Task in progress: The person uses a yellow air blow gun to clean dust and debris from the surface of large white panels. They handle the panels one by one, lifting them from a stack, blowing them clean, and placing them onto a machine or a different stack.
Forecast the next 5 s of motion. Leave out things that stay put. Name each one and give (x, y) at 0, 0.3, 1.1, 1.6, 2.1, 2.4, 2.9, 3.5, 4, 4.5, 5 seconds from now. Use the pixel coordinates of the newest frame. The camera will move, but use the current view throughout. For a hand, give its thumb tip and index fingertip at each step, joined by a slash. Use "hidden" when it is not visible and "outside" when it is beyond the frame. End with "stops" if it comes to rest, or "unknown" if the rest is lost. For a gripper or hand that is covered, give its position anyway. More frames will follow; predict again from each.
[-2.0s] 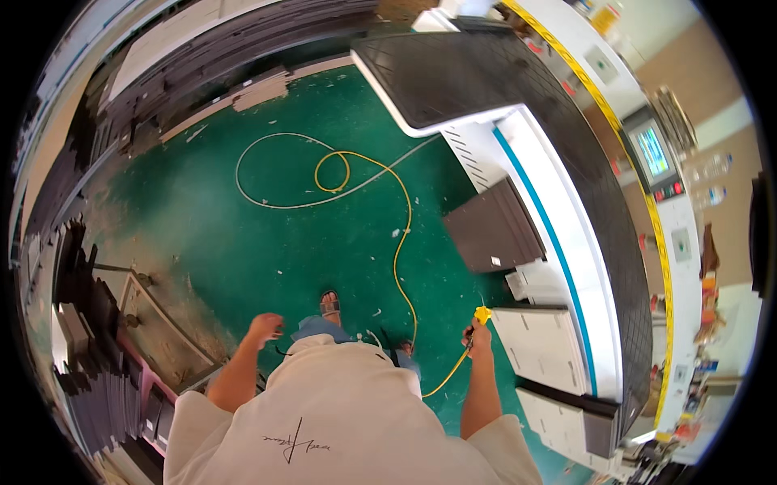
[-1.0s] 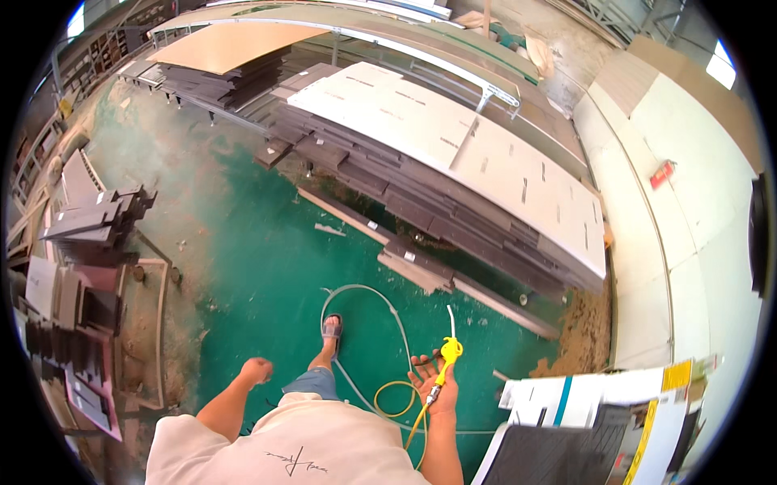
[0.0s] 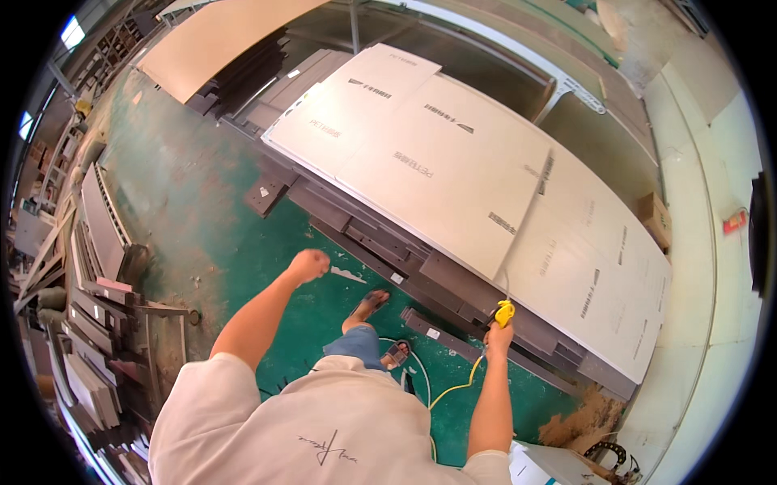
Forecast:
yellow air blow gun with hose: (504, 313) (519, 289) (528, 290) (489, 353) (477, 366) (430, 480) outside outside outside outside outside
square white printed panel: (447, 170) (435, 146) (434, 144) (449, 175) (476, 243) (496, 405) outside outside outside outside outside
left hand: (327, 259)/(328, 261) (346, 191)/(346, 198) (349, 190)/(346, 193) (315, 221)/(315, 235) (334, 184)/(336, 194) (395, 248)/(393, 255) (510, 423)/(497, 405) outside outside outside outside
right hand: (495, 319)/(496, 317) (503, 289)/(495, 293) (513, 294)/(513, 295) (480, 341)/(477, 346) (471, 360)/(464, 361) (431, 471)/(423, 469) outside outside outside outside outside

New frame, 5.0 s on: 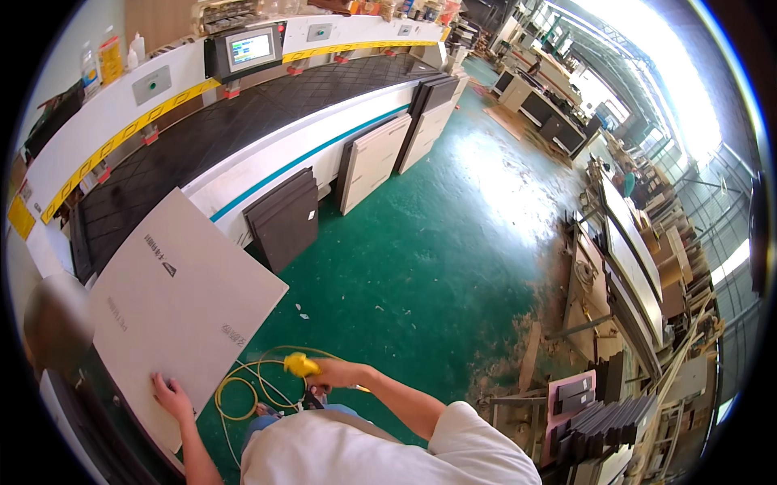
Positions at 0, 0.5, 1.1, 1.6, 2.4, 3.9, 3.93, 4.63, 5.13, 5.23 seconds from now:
yellow air blow gun with hose: (300, 365) (275, 386) (141, 310) (185, 258) (290, 354) (96, 421) (95, 423) (89, 316) (85, 324) (85, 323)
square white printed panel: (180, 309) (177, 308) (198, 314) (189, 324) (181, 313) (168, 299) stops
left hand: (170, 381)/(159, 371) (168, 395)/(152, 386) (102, 314)/(92, 310) (134, 254)/(125, 243) (222, 286)/(217, 262) (112, 435)/(115, 427) (106, 432)/(110, 424) (92, 322)/(91, 325) (90, 324)/(92, 329) (89, 324)/(89, 331)
right hand: (310, 377)/(310, 375) (281, 391)/(284, 390) (141, 331)/(146, 333) (187, 272)/(188, 276) (292, 359)/(296, 362) (103, 428)/(103, 418) (102, 421)/(102, 411) (156, 92)/(162, 88) (193, 44)/(188, 34) (191, 43)/(187, 37)

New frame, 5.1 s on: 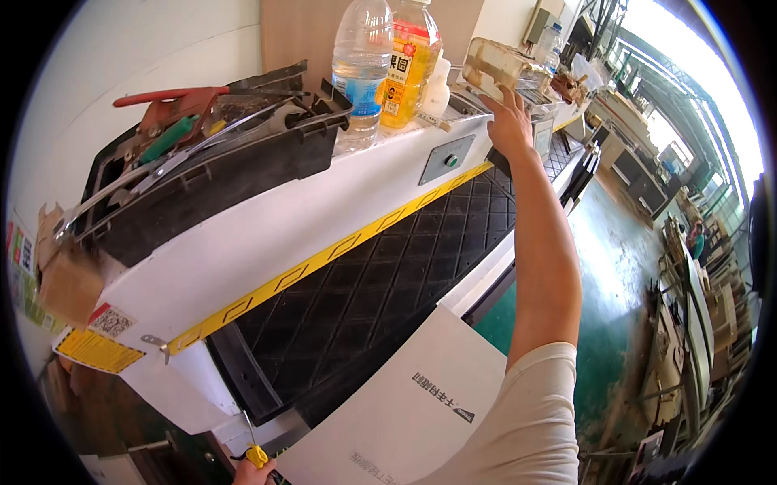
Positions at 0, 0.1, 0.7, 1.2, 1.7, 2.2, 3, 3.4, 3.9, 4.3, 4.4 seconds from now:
yellow air blow gun with hose: (256, 457) (257, 457) (251, 461) (249, 467) stops
small metal scraper blade: (471, 102) (471, 102) (498, 224) (449, 308) (439, 300) (405, 326) (432, 300) (423, 310) (431, 302) (352, 381) (351, 387)
left hand: (273, 462)/(265, 458) (273, 463)/(262, 462) (270, 466)/(268, 467) (271, 472)/(270, 472) stops
right hand: (498, 122)/(484, 97) (492, 119)/(477, 100) (523, 232)/(518, 228) (456, 295)/(453, 293) (443, 301)/(444, 296) (417, 331)/(414, 327) (442, 299)/(442, 294) (431, 311)/(429, 308) (441, 304)/(442, 300) (369, 384)/(365, 381) (366, 385)/(365, 381)

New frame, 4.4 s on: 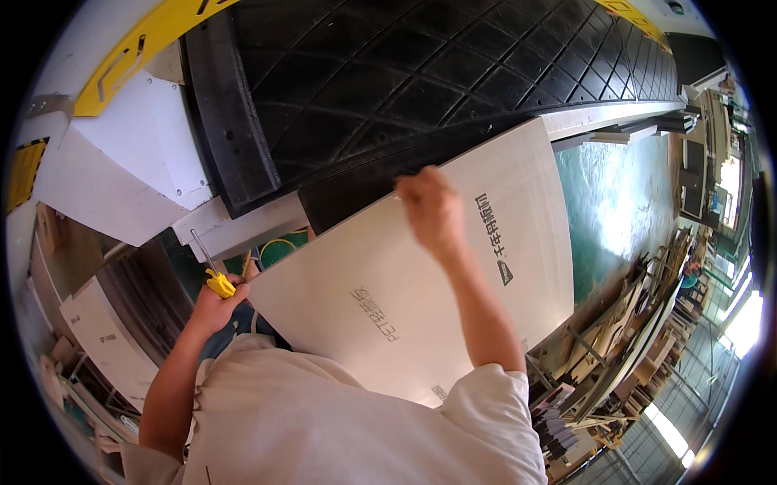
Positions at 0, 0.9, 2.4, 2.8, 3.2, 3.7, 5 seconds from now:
yellow air blow gun with hose: (220, 285) (208, 290) (214, 287) (251, 312) (269, 317) (266, 318) (267, 312)
small metal scraper blade: (396, 181) (396, 187) (322, 231) (513, 133) (518, 130) (522, 127) (329, 240)
left hand: (245, 289)/(244, 288) (235, 295)/(236, 294) (249, 286)/(248, 285) (276, 316)/(276, 306) (293, 322)/(292, 313) (289, 323)/(288, 315) (286, 315)/(290, 317)
right hand: (414, 182)/(413, 176) (405, 202)/(401, 190) (330, 245)/(320, 239) (507, 140)/(513, 132) (318, 243)/(315, 244) (519, 136)/(527, 130) (313, 244)/(318, 237)

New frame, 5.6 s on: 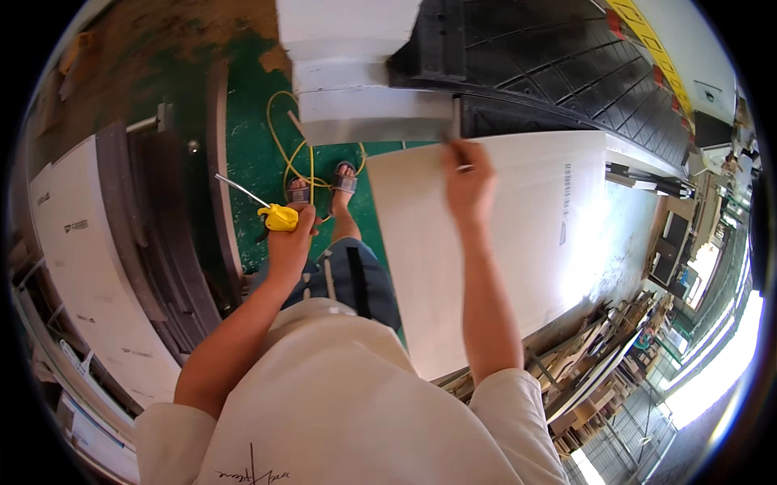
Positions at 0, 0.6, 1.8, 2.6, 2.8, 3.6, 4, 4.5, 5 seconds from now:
yellow air blow gun with hose: (279, 218) (228, 241) (297, 257) (375, 295) (390, 328) (393, 344) (391, 377) (393, 381) (406, 376)
small metal scraper blade: (459, 155) (511, 125) (375, 152) (362, 147) (359, 146) hidden hidden (397, 298) (406, 341)
left hand: (312, 209)/(313, 209) (249, 244)/(249, 247) (320, 252)/(319, 246) (408, 299)/(399, 286) (413, 333)/(400, 326) (412, 349)/(408, 338) (413, 381)/(416, 364) (421, 379)/(416, 361) (430, 373)/(416, 356)
right hand: (449, 149)/(453, 143) (511, 132)/(514, 129) (391, 161)/(384, 153) (392, 202)/(387, 198) (379, 154)/(373, 147) (418, 325)/(409, 328) (407, 291)/(402, 289) (410, 303)/(409, 301) (418, 374)/(415, 375)

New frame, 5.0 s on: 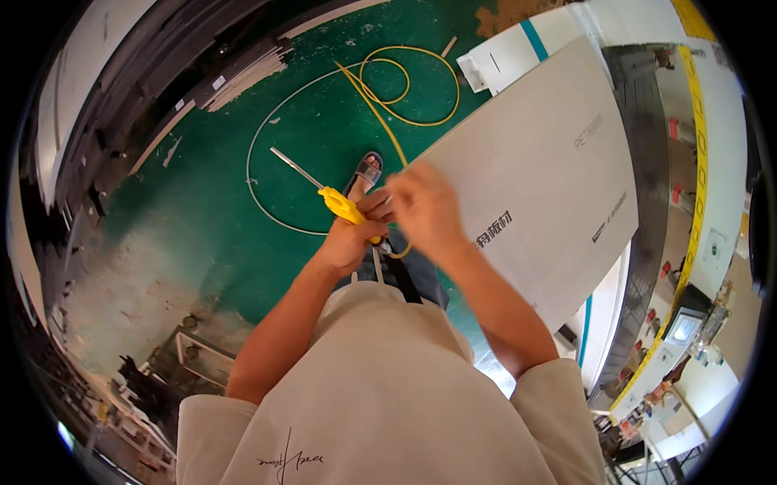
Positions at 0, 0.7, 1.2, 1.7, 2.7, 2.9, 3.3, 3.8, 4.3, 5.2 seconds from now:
yellow air blow gun with hose: (342, 206) (274, 342) (462, 293) (468, 295) (440, 299) (440, 239) (443, 271) (486, 316) (513, 344) (386, 384)
small metal scraper blade: (480, 114) (393, 186) (392, 171) hidden hidden hidden (496, 305) (529, 361) (550, 348) (525, 353)
left hand: (380, 231)/(387, 195) (290, 341)/(288, 334) (482, 282)/(470, 265) (494, 282)/(482, 270) (476, 295)/(473, 275) (477, 248)/(465, 235) (470, 243)/(466, 242) (462, 222)/(455, 219) (528, 346)/(518, 336) (402, 372)/(389, 369)
right hand: (404, 187)/(401, 182) (401, 199)/(399, 190) (411, 170)/(401, 168) (473, 246)/(460, 248) (514, 304)/(504, 308) (516, 311)/(508, 313) (505, 303)/(502, 305) (539, 354)/(533, 355) (551, 349)/(550, 344) (537, 351)/(530, 352)

